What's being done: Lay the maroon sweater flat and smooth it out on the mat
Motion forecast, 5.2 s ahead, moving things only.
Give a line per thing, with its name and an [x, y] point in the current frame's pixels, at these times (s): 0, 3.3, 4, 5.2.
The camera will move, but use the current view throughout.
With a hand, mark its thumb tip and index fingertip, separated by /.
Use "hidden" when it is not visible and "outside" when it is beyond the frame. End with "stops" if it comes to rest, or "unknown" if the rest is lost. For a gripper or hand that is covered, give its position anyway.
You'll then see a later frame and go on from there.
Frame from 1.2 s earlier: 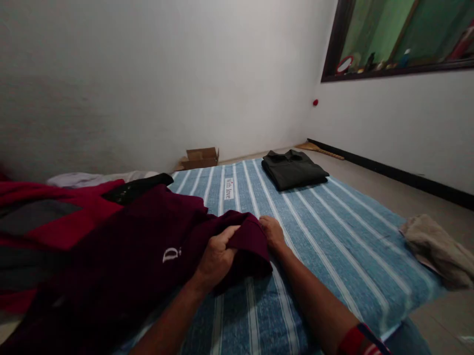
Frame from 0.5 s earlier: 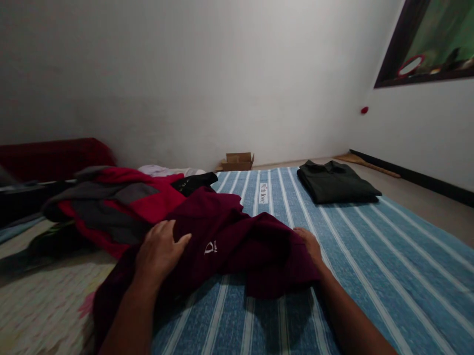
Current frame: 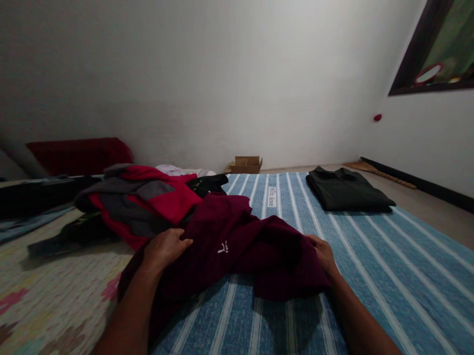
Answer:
maroon sweater: [226, 247] [284, 248] [272, 245] [272, 208]
left hand: [191, 240]/[186, 242] [250, 187]/[254, 186] [241, 175]/[243, 176] [249, 164]/[247, 163]
right hand: [303, 239]/[298, 241] [338, 252]/[333, 254] [320, 274]/[313, 246] [308, 172]/[310, 172]

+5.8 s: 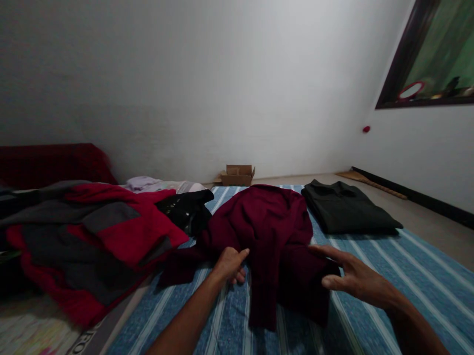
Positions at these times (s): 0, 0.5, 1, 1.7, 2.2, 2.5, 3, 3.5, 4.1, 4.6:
maroon sweater: [263, 237] [265, 239] [253, 254] [251, 254] [257, 257] [261, 256] [264, 264] [274, 274] [270, 276] [269, 275]
left hand: [251, 249]/[245, 264] [257, 237]/[260, 237] [220, 248]/[219, 248] [218, 265]/[216, 274] [228, 274]/[224, 270] [223, 272]/[221, 272] [200, 263]/[202, 266] [212, 294]/[203, 283] [191, 332]/[197, 307] [185, 336]/[197, 312]
right hand: [321, 279]/[308, 248] [309, 250]/[301, 239] [296, 307]/[293, 290] [247, 281]/[238, 281] [377, 219]/[381, 220] [313, 273]/[314, 259] [351, 295]/[334, 269] [354, 316]/[356, 292] [372, 354]/[358, 302] [369, 331]/[364, 306]

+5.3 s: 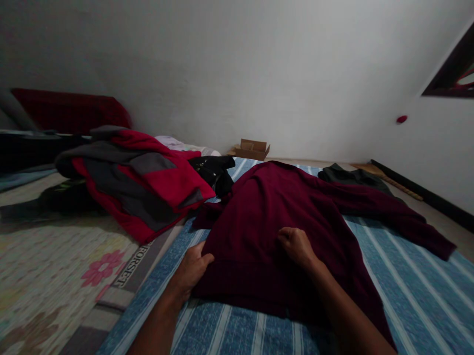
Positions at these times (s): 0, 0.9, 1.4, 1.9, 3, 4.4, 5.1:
right hand: [281, 236]/[277, 240] [277, 231]/[273, 232] [296, 315]/[298, 322] outside [304, 317]/[296, 320] [365, 283]/[367, 291] [366, 285]/[364, 287]

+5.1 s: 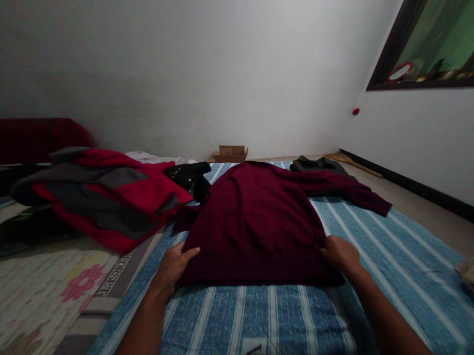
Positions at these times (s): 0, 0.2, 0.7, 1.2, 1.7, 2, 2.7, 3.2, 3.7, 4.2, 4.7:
left hand: [201, 247]/[200, 244] [202, 247]/[200, 243] [206, 247]/[203, 242] [206, 247]/[201, 241] [203, 246]/[199, 240] [204, 251]/[198, 247] [221, 252]/[220, 236] [252, 276]/[255, 277] [257, 269]/[256, 273] [259, 249]/[260, 243] [262, 257]/[263, 241]
right hand: [326, 249]/[326, 251] [330, 249]/[331, 256] [328, 246]/[333, 259] [324, 247]/[331, 256] [337, 252]/[337, 259] [342, 256]/[341, 262] [328, 249]/[330, 250] [331, 277]/[315, 266] [330, 277]/[326, 283] [279, 211]/[279, 212] [291, 213]/[295, 207]

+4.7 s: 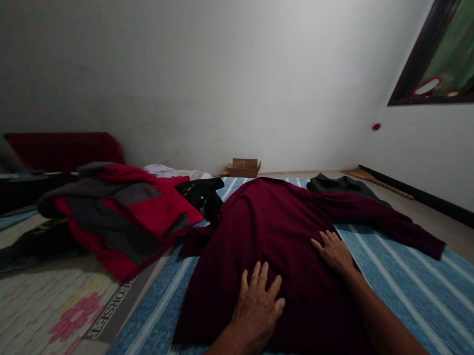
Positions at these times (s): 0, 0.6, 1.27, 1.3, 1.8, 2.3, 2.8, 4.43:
maroon sweater: [278, 251] [273, 249] [275, 238] [275, 237] [274, 232] [272, 234] stops
left hand: [281, 302]/[283, 278] [284, 316]/[280, 286] [211, 247]/[215, 231] [211, 247]/[215, 233] [194, 201]/[197, 200] unknown
right hand: [314, 242]/[318, 234] [255, 233]/[256, 231] stops

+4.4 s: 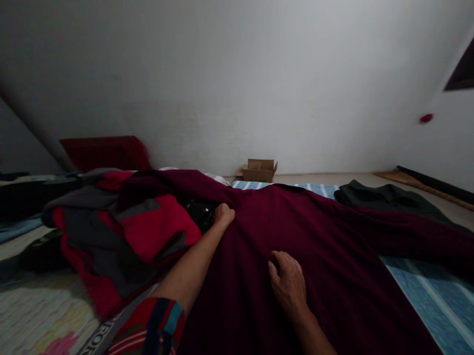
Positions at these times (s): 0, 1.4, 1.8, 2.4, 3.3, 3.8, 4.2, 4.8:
maroon sweater: [293, 258] hidden [300, 270] [300, 272] [298, 278] [299, 297] stops
right hand: [274, 264]/[272, 253] [274, 266]/[272, 255] [274, 266]/[272, 256] [275, 267]/[272, 258] [270, 273]/[267, 267] outside outside outside

